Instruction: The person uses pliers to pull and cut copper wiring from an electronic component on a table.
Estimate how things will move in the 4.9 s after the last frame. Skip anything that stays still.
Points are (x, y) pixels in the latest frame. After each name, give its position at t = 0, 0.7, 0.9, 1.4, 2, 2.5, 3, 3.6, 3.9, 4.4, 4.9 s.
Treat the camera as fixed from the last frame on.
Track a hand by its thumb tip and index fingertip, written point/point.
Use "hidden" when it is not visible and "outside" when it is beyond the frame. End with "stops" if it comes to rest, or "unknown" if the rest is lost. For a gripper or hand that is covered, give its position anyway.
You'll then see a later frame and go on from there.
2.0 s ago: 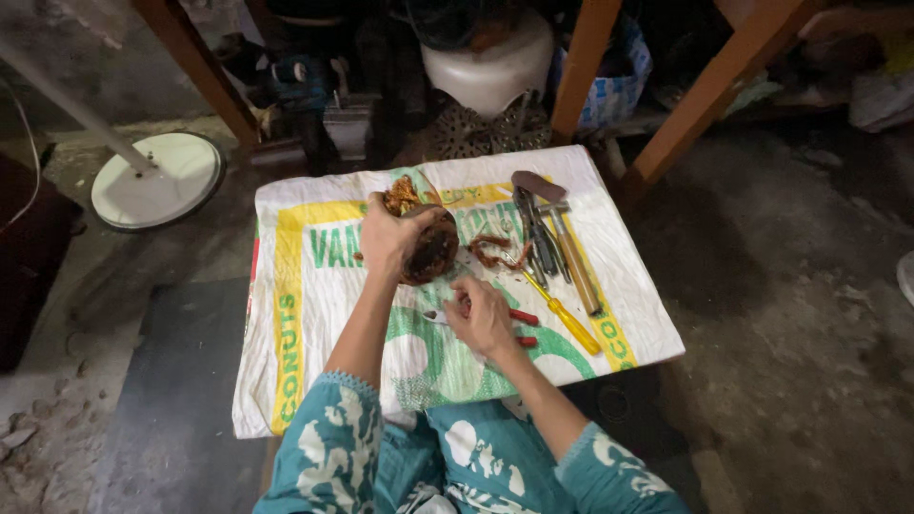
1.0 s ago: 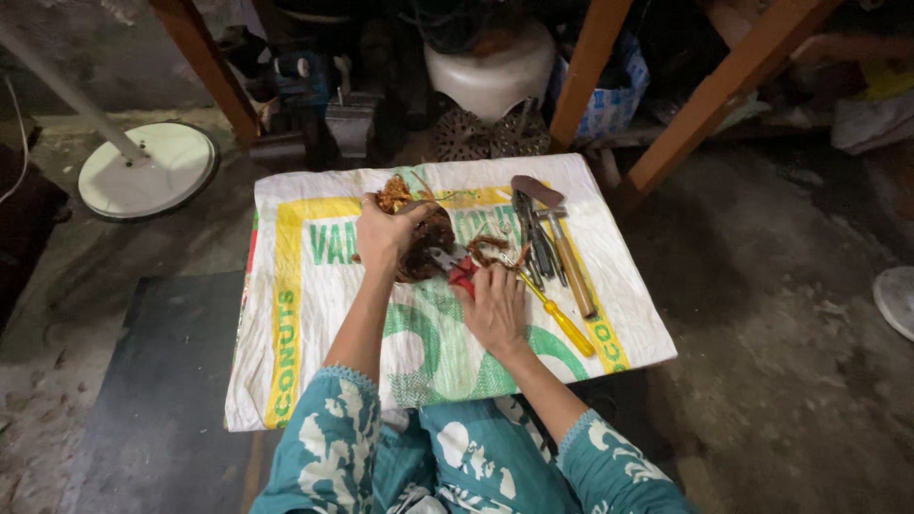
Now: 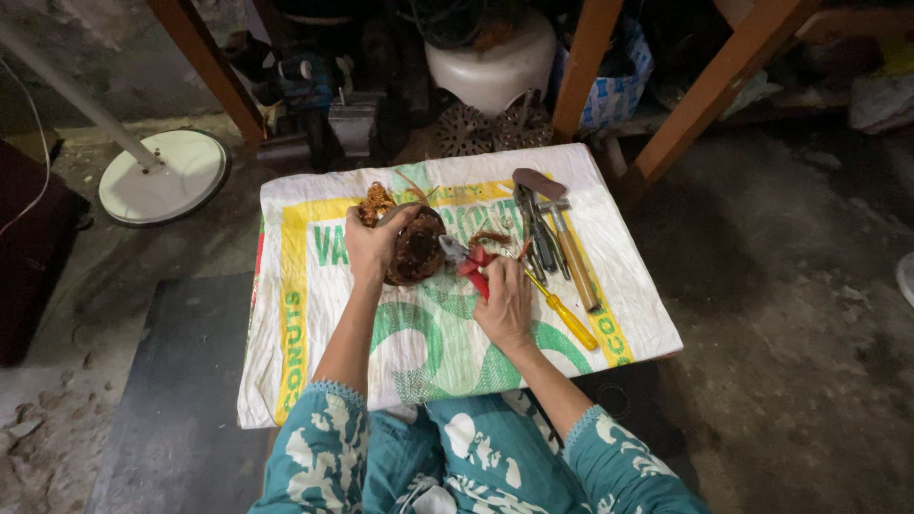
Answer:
motor stator with copper windings: (408, 238) (408, 239) (409, 240) (414, 238) (422, 237) (428, 235) stops
left hand: (411, 210)/(372, 209) (411, 210)/(373, 211) (410, 208)/(372, 208) (424, 208)/(371, 210) (433, 209)/(367, 208) (444, 212)/(379, 206) stops
right hand: (486, 292)/(488, 272) (480, 298)/(482, 279) (479, 298)/(483, 279) (488, 291)/(490, 275) (489, 297)/(492, 276) (487, 305)/(489, 287) (488, 321)/(497, 295) (488, 309)/(502, 287) (474, 291)/(494, 280) (487, 311)/(492, 305) (487, 299)/(494, 293)

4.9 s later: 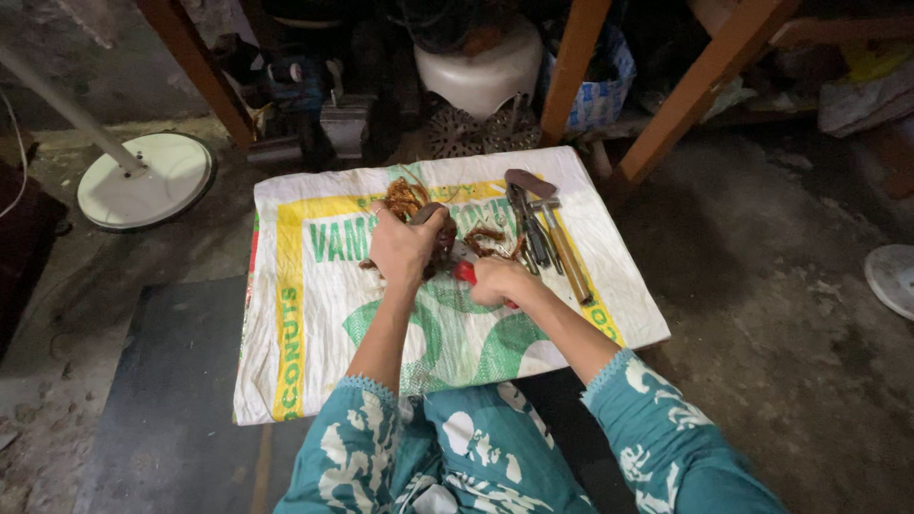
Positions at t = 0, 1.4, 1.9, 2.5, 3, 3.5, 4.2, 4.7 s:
motor stator with copper windings: (431, 233) (419, 238) (420, 237) (427, 240) (420, 242) stops
red-handled pliers: (467, 270) (481, 285) (478, 283) (477, 275) (477, 275) (474, 283) (471, 284) (477, 278)
left hand: (444, 212)/(378, 209) (426, 209)/(371, 211) (426, 210)/(375, 212) (442, 223)/(391, 214) (430, 217)/(384, 206) (414, 214)/(384, 209) (413, 213)/(373, 211) (422, 212)/(372, 210)
right hand: (486, 295)/(492, 290) (488, 300)/(479, 303) (490, 300)/(476, 304) (485, 289)/(480, 293) (489, 288)/(480, 294) (492, 306)/(495, 306) (499, 310)/(493, 295) (495, 303)/(497, 296)

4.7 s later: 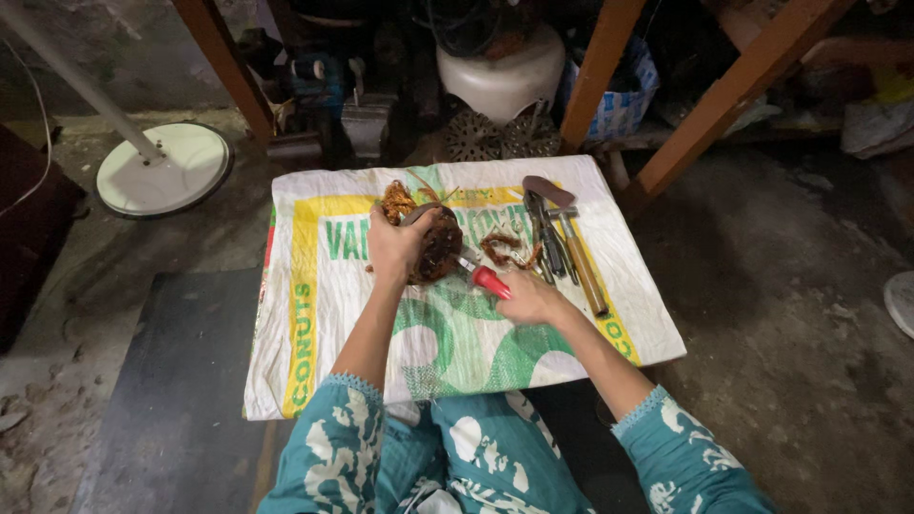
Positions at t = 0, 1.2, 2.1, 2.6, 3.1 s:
left hand: (436, 211)/(386, 207) (442, 215)/(399, 209) (416, 210)/(390, 212) (421, 208)/(384, 214) (425, 212)/(384, 216)
right hand: (505, 306)/(507, 300) (488, 298)/(486, 296) (509, 300)/(503, 290) (506, 297)/(502, 290) (504, 307)/(499, 290)

